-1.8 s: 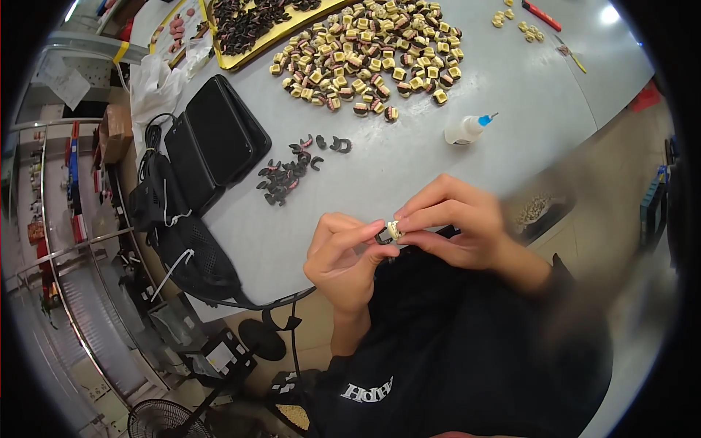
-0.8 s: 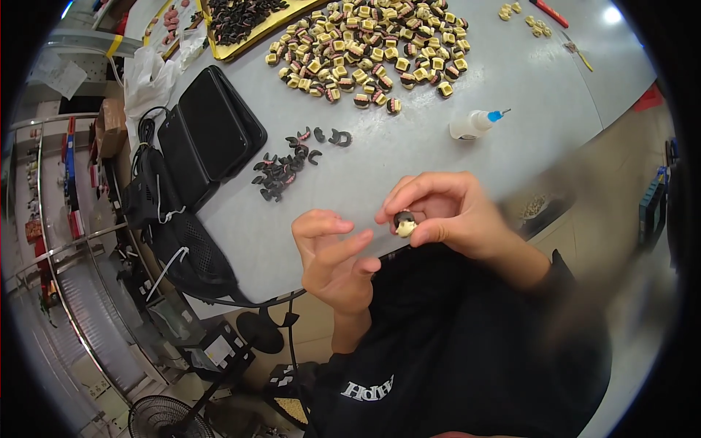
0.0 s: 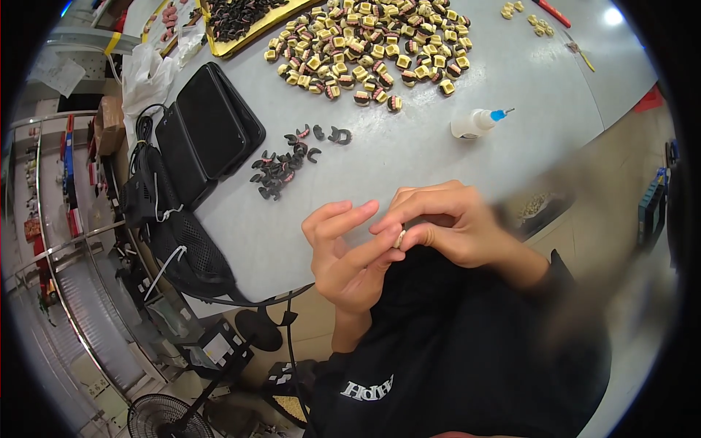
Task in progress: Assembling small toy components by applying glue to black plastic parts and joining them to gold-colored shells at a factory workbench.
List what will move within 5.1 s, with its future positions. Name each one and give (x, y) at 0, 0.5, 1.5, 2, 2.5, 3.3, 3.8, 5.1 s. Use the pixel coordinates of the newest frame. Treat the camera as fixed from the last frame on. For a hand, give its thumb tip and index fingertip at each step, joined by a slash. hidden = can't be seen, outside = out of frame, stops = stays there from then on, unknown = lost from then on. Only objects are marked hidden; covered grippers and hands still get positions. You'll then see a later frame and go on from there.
white glue bottle with blue nozzle: (472, 124) (472, 124) (472, 124) (472, 124) (472, 124) (472, 124) (449, 150) hidden
gold toy shell with black cap: (400, 238) (403, 237) (401, 250) (381, 166) (337, 150) stops
black C-shaped plastic part: hidden hidden hidden hidden hidden (327, 208) (355, 223) (390, 231)
left hand: (407, 249)/(391, 225) (409, 247)/(392, 224) (410, 251)/(400, 238) (363, 205)/(342, 183) (327, 167)/(320, 150) (341, 204)/(318, 192) (377, 230)/(329, 206) (404, 238)/(368, 206)
right hand: (403, 245)/(387, 229) (405, 240)/(393, 225) (406, 254)/(410, 203) (399, 200)/(397, 173) (428, 203)/(424, 191) (470, 134)/(489, 93) (450, 163)/(431, 116) unknown

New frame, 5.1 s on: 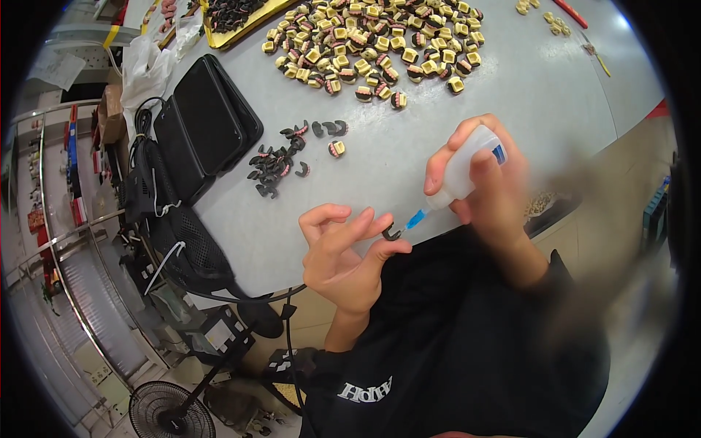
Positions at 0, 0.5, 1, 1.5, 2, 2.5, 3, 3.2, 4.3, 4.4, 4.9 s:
white glue bottle with blue nozzle: hidden (470, 165) (469, 167) (509, 142) (509, 117) stops
black C-shaped plastic part: (390, 234) (389, 235) (393, 232) (385, 229) (375, 229) (377, 228) (376, 233) (381, 231) (422, 182) (429, 174) (415, 160)
gold toy shell: hidden hidden hidden hidden hidden (564, 30) (593, 65) (497, 251) (432, 188) (438, 179) (417, 169)
left hand: (405, 241)/(368, 208) (406, 238)/(368, 210) (408, 237)/(371, 209) (400, 232)/(365, 208) (388, 230)/(355, 211) (392, 230)/(359, 211) (391, 232)/(360, 211) (394, 231)/(364, 215) (365, 244)/(335, 210) (352, 247)/(336, 210) (352, 232)/(351, 205)

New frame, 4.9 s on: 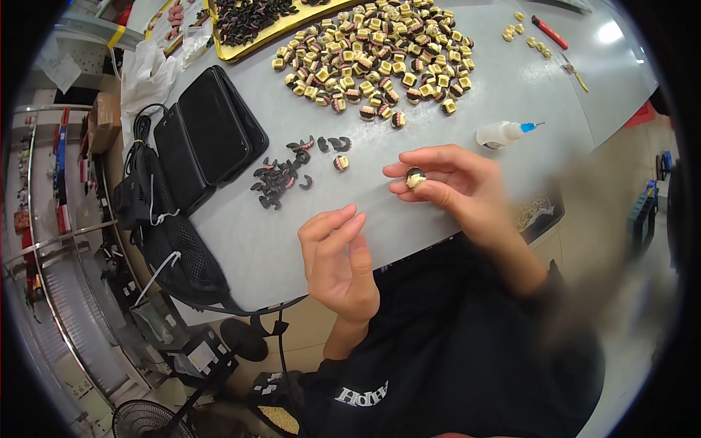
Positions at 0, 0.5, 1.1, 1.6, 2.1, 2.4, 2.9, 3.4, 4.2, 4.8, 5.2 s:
black C-shaped plastic part: (415, 173) (403, 222) hidden hidden hidden hidden hidden hidden hidden hidden hidden
gold toy shell: (416, 181) (405, 227) (420, 252) hidden hidden hidden hidden hidden hidden hidden hidden
black C-shaped plastic part: hidden hidden hidden hidden hidden hidden hidden hidden (330, 168) (354, 221) (358, 214)
left hand: (355, 241)/(355, 215) (390, 234)/(378, 218) (397, 243)/(415, 237) (380, 252)/(374, 233) (356, 243)/(353, 222) (350, 246)/(349, 230) (352, 231)/(351, 214) (345, 226)/(342, 209) (321, 216)/(313, 194) (352, 221)/(340, 207) (358, 217)/(351, 209)
right hand: (423, 185)/(410, 159) (412, 226)/(405, 180) (423, 254)/(426, 208) (404, 223)/(394, 201) (343, 176)/(351, 154) (348, 151)/(354, 136) (344, 159)/(333, 141) (342, 158)/(329, 144) (345, 191)/(350, 181) (377, 233)/(371, 227) (506, 215)/(534, 214)

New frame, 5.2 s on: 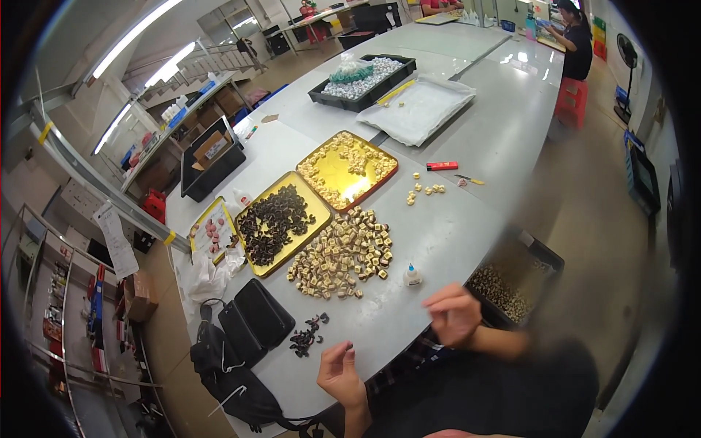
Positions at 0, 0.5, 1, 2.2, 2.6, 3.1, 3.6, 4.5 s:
white glue bottle with blue nozzle: (413, 277) (413, 277) (418, 274) (387, 286) (390, 285) (385, 284) (393, 292) (390, 301)
left hand: (351, 349)/(345, 345) (359, 345)/(349, 340) (360, 344)/(348, 339) (361, 344)/(350, 340) (362, 344)/(350, 340) (365, 345)/(353, 340) (368, 345)/(358, 340) (371, 346)/(360, 342)
right hand: (425, 314)/(431, 305) (421, 291)/(423, 258) (419, 286)/(417, 266) (393, 291)/(388, 278) (395, 291)/(390, 278) (389, 288)/(384, 273) (406, 275)/(394, 282) (390, 298)/(388, 296)

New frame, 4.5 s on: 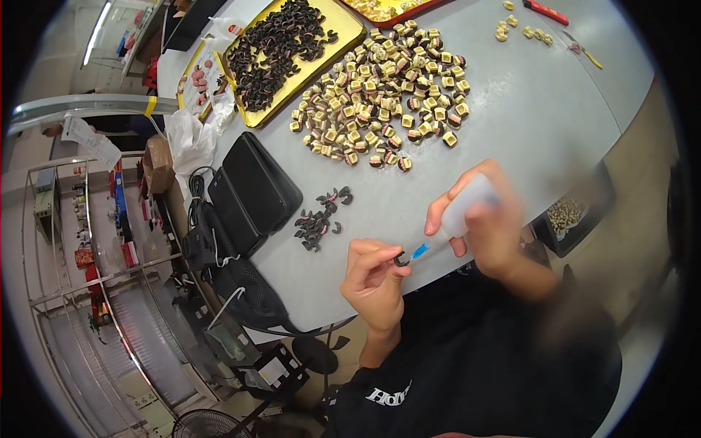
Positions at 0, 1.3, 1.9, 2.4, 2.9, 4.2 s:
white glue bottle with blue nozzle: (464, 210) (485, 185) (484, 185) (480, 192) (479, 193) (464, 208)
left hand: (412, 261)/(396, 249) (424, 257)/(410, 238) (424, 255)/(409, 237) (424, 257)/(409, 238) (427, 259)/(409, 238) (420, 261)/(400, 244)
right hand: (468, 207)/(459, 192) (519, 162)/(484, 162) (517, 164)/(484, 156) (513, 163)/(482, 159) (507, 164)/(479, 161) (475, 204)/(467, 182)

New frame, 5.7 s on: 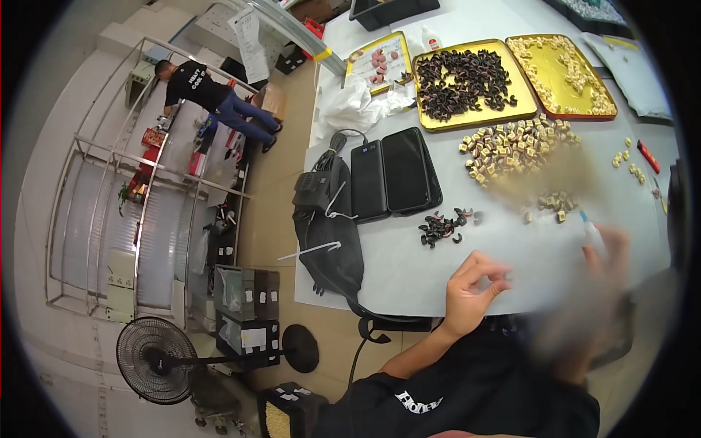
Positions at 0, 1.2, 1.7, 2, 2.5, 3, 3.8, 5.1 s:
white glue bottle with blue nozzle: (595, 239) (561, 253) (561, 253) (561, 253) (561, 253) (561, 253) (587, 229) (610, 212)
black C-shaped plastic part: (507, 278) hidden hidden hidden (498, 275) (476, 276) stops
right hand: (589, 247)/(602, 235) (579, 213)/(579, 202) (596, 210)/(600, 197) (607, 214)/(610, 199) (545, 314)/(552, 306) (494, 295)/(502, 275) (593, 223)/(602, 201) (596, 217)/(613, 205)

